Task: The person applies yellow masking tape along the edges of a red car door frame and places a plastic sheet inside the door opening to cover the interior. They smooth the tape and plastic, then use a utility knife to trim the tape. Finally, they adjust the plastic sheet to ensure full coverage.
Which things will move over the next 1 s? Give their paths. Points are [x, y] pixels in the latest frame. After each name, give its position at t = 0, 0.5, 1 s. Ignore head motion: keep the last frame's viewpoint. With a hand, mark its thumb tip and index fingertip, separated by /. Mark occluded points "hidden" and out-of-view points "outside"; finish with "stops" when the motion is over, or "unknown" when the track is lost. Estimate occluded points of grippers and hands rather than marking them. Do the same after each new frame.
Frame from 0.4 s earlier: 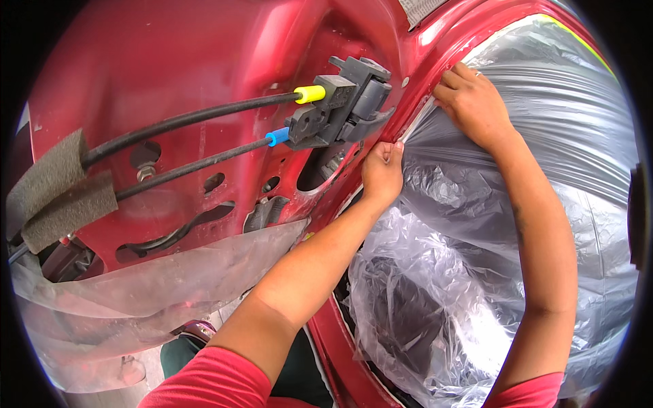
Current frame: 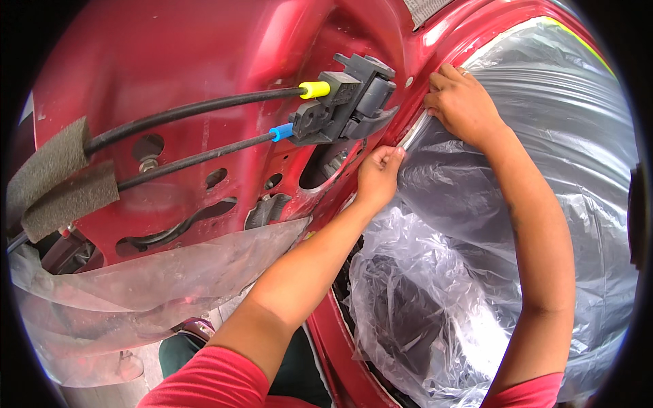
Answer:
left hand: [401, 148]/[404, 161] [388, 167]/[384, 167] [391, 177]/[394, 173]
right hand: [434, 108]/[435, 109] [429, 114]/[430, 115] [432, 122]/[433, 125]

